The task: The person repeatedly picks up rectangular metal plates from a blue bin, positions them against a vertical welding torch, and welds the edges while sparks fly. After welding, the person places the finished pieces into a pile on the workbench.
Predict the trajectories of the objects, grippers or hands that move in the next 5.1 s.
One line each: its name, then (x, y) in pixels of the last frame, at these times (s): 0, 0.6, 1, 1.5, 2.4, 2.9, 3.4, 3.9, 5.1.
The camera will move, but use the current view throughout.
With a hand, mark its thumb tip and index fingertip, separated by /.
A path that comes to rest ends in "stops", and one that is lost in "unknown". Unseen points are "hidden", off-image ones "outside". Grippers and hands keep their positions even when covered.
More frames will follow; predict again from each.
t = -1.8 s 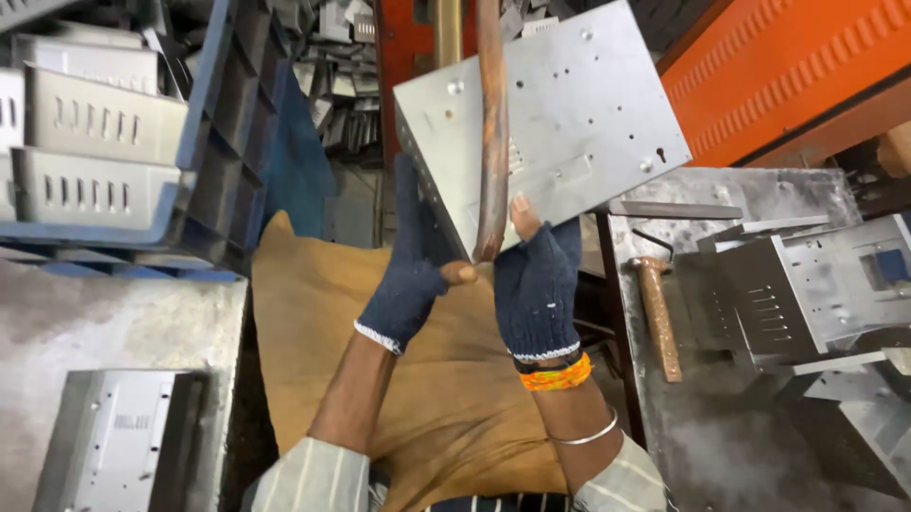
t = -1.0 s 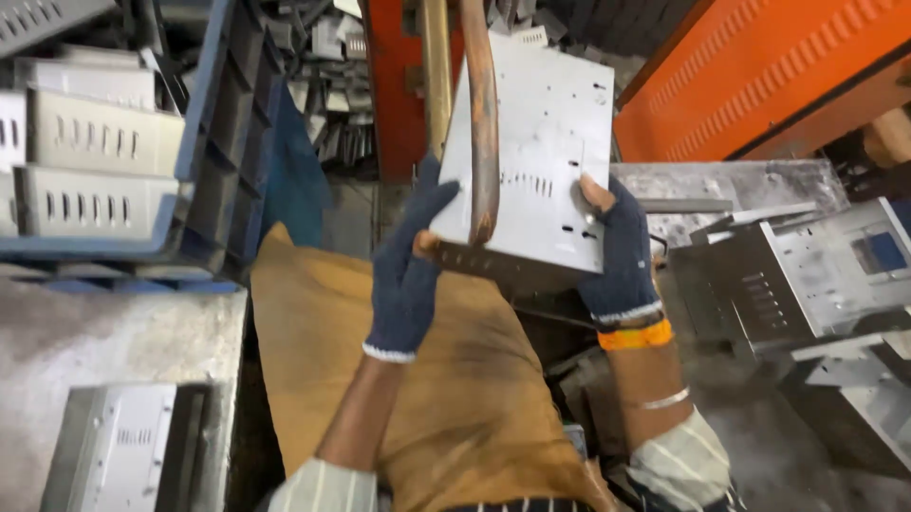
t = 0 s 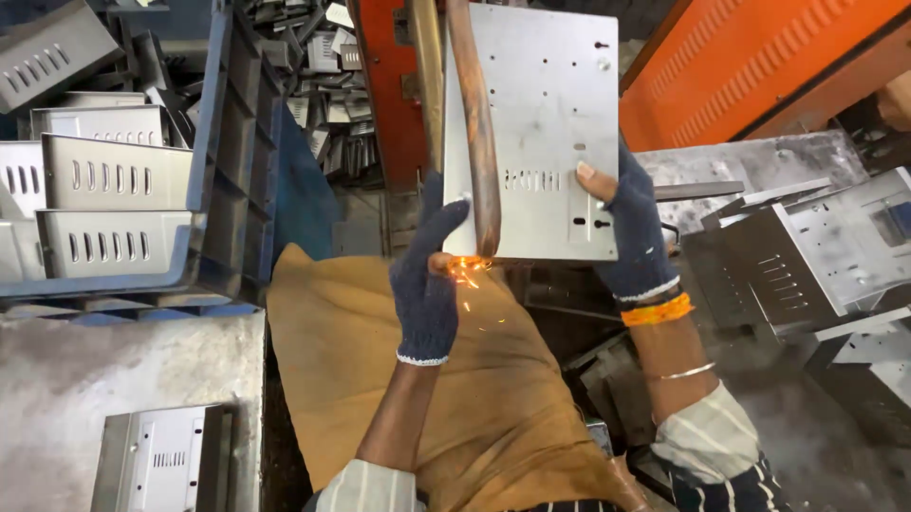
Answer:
perforated sheet-metal chassis with vented end: (530, 138) (510, 140) (478, 145) (455, 156) (540, 188) (553, 193) (552, 185) (474, 286) (379, 162)
left hand: (444, 249)/(460, 209) (471, 265)/(432, 196) (432, 277)/(404, 214) (402, 273)/(391, 239) (474, 252)/(438, 169) (475, 258)/(445, 158) (475, 244)/(445, 166) (332, 307)/(376, 269) (443, 170)/(412, 176)
right hand: (585, 169)/(574, 122) (573, 153)/(559, 118) (551, 163)/(537, 126) (539, 179)/(534, 140) (513, 183)/(539, 208) (514, 199)/(538, 219) (510, 191)/(534, 207) (528, 259)/(557, 291) (488, 257)/(508, 171)

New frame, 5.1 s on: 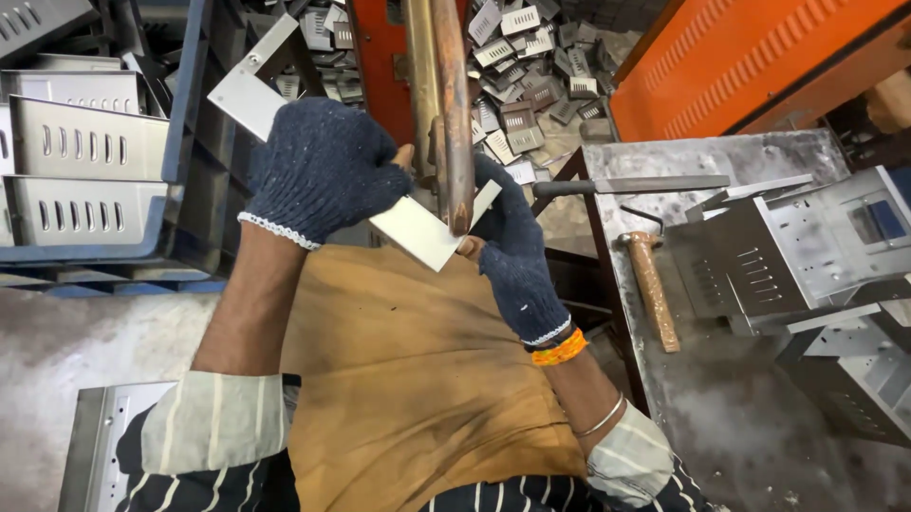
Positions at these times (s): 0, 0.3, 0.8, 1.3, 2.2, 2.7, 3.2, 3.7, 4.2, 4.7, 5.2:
perforated sheet-metal chassis with vented end: (349, 149) (358, 148) (382, 146) (421, 312) (874, 229) (791, 246) stops
perforated sheet-metal chassis: (107, 448) (107, 448) (107, 448) (107, 448) hidden hidden (153, 461) (438, 329) (663, 189) (556, 188) (519, 213)
small louvered metal plate: (85, 215) (85, 215) (85, 215) (85, 215) (85, 215) (85, 215) (85, 215) (48, 233) outside (74, 153) (94, 173)
left hand: (408, 159)/(377, 165) (409, 167)/(382, 167) (423, 150)/(401, 145) (407, 265)/(377, 305) (491, 370)/(503, 352) unknown
right hand: (454, 252)/(478, 164) (466, 243)/(486, 166) (520, 196)/(510, 136) (474, 325)/(504, 243) outside (715, 234)/(721, 233) (231, 423)/(186, 399) (462, 361)/(450, 328) (654, 305)/(657, 277) (577, 205)/(553, 197) (517, 232)/(497, 209)

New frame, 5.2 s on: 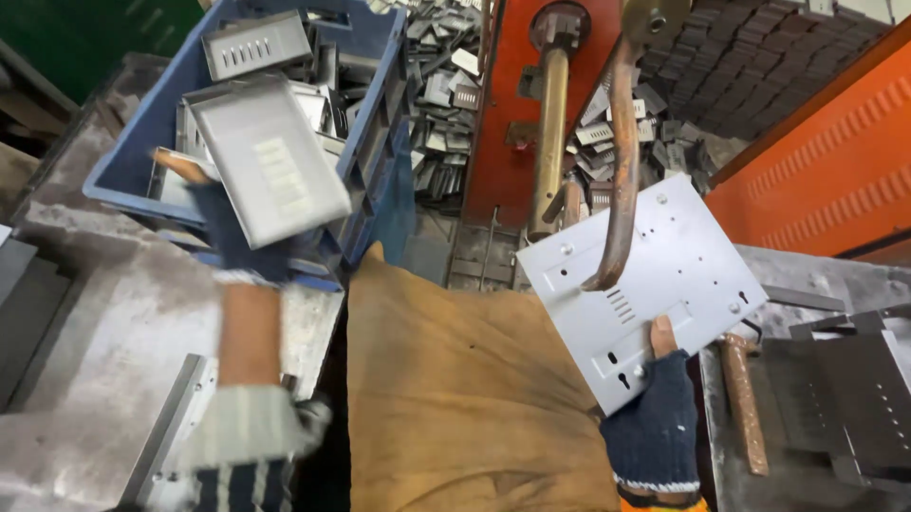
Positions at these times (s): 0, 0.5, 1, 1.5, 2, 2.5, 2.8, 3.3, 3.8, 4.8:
perforated sheet-metal chassis: (643, 284) (645, 316) (648, 314) (653, 285) (656, 200) (651, 203) (650, 208) (653, 209) (644, 207) (646, 220)
small louvered metal plate: (286, 169) (293, 188) stops
small louvered metal plate: (268, 159) (463, 321) (523, 335) (536, 313) (543, 221) (541, 219) (542, 224) (541, 221) (536, 220) (535, 274)
left hand: (310, 182)/(311, 165) (432, 283)/(481, 294) (501, 305)/(528, 319) (580, 408)/(507, 277) (582, 319)/(523, 191) (572, 319)/(520, 183) (569, 310)/(516, 183) (576, 283)/(518, 195) (575, 281)/(513, 199) (470, 226)/(503, 196)
right hand: (647, 301)/(622, 276) (625, 377)/(635, 338) (626, 378)/(631, 347) (648, 348)/(643, 311) (647, 254)/(641, 230) (640, 254)/(635, 232) (639, 263)/(629, 243) (640, 255)/(634, 237) (613, 278)/(626, 247) (639, 284)/(641, 256)

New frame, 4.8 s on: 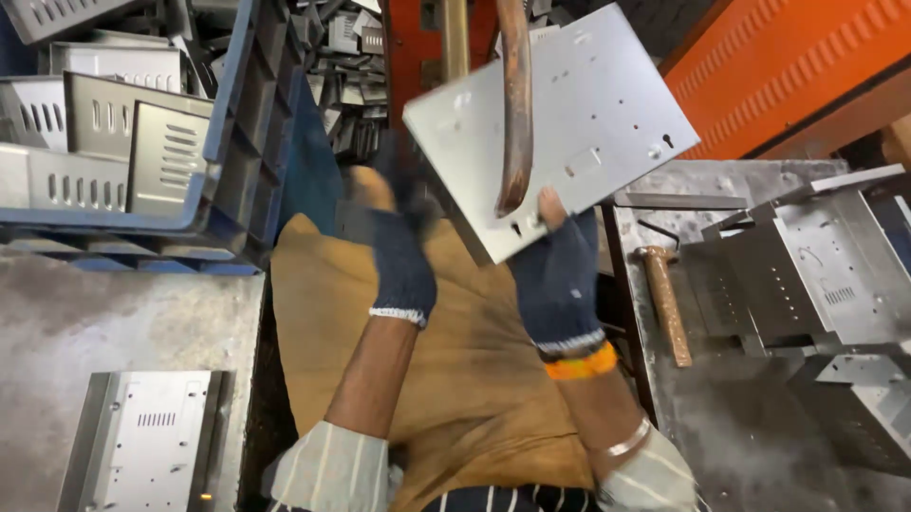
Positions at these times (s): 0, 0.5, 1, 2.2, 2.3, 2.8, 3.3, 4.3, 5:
perforated sheet-metal chassis: (548, 131) (552, 183) (573, 153) (557, 125) (545, 122) (538, 121) (510, 126) (560, 123) (496, 193)
small louvered metal plate: (453, 206) (505, 281) (539, 256) (562, 234) (558, 228) (543, 242) (497, 250) (564, 241) (449, 236)
left hand: (373, 164)/(410, 131) (435, 223)/(453, 177) (468, 211)/(482, 189) (509, 240)/(494, 181) (502, 238)/(494, 186) (481, 247)/(455, 179) (428, 243)/(412, 187) (561, 294)/(477, 184) (443, 234)/(394, 200)
right hand: (552, 199)/(552, 173) (608, 217)/(571, 194) (604, 200)/(605, 162) (621, 120)/(595, 125) (607, 114)/(583, 118) (598, 135)/(577, 123) (562, 149)/(549, 131) (624, 133)/(598, 123) (551, 237)/(573, 198)

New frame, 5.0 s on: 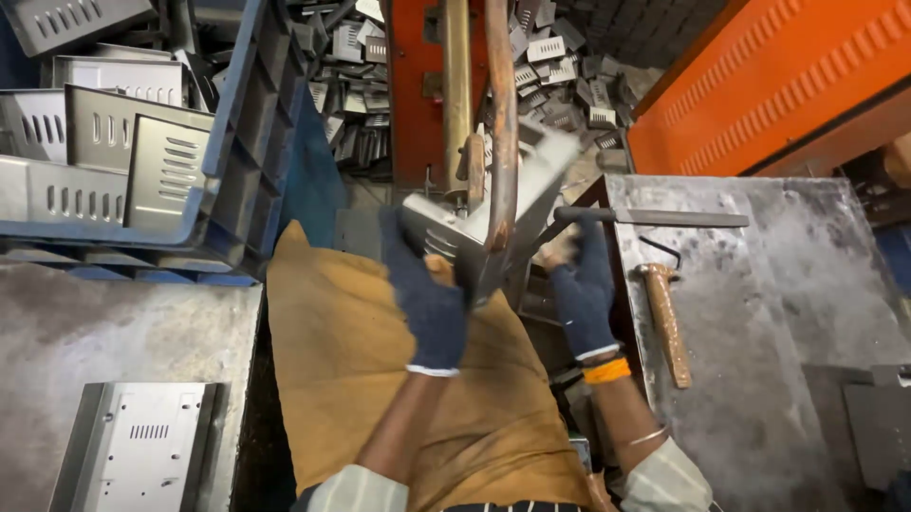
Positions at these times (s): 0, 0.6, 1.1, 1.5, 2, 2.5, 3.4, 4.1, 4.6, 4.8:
perforated sheet-metal chassis: (491, 206) (547, 193) (556, 195) (561, 181) (534, 280) (404, 234) (401, 172) (469, 184) (673, 361) (804, 302)
small louvered metal plate: (444, 249) (442, 223) (453, 225) (460, 206) (453, 303) (527, 277) (515, 218) (585, 234) (804, 400) (756, 353)
left hand: (437, 249)/(388, 213) (477, 244)/(434, 153) (484, 257)/(447, 159) (479, 228)/(448, 139) (330, 271)/(376, 233) (470, 197)/(428, 229) (464, 191)/(434, 191) (496, 171)/(453, 188) (737, 428)/(723, 394) (753, 424)/(779, 366)
right hand: (547, 251)/(570, 211) (524, 200)/(537, 205) (517, 192)/(550, 220) (518, 184)/(543, 206) (523, 245)/(538, 269) (512, 281)/(523, 200) (491, 262)/(524, 186) (559, 205)/(542, 170) (792, 305)/(754, 339) (858, 304)/(848, 324)

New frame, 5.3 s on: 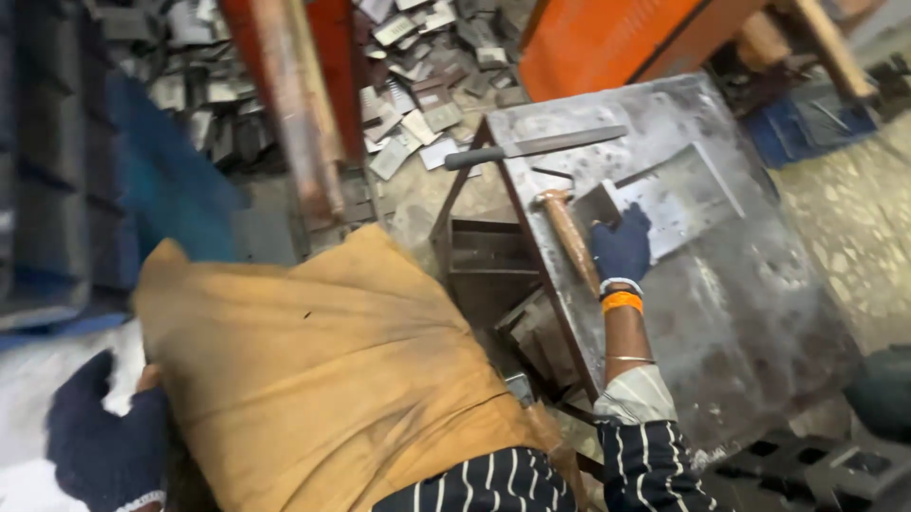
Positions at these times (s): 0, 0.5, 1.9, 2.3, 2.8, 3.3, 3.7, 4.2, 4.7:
perforated sheet-metal chassis: (658, 213) (528, 270) stops
perforated sheet-metal chassis: hidden outside (116, 344) outside (541, 148) (207, 226) (244, 232) (232, 248) (155, 157)
small louvered metal plate: outside outside outside outside (164, 278) (228, 287) (310, 279) (299, 261) (253, 210)
small louvered metal plate: (598, 235) (571, 262) stops
left hand: (178, 364)/(135, 358) (86, 485)/(51, 492) outside outside (46, 302)/(170, 220) (180, 271)/(274, 264) (247, 248)/(296, 256) (241, 230)/(306, 219) (294, 260)/(236, 181)
right hand: (599, 224)/(633, 207) (254, 358)/(232, 323) (315, 350)/(332, 310) (260, 375)/(288, 304) (568, 193)/(561, 179) (381, 258)/(378, 219) (373, 284)/(392, 239) (386, 280)/(395, 241) (369, 213)/(370, 182)

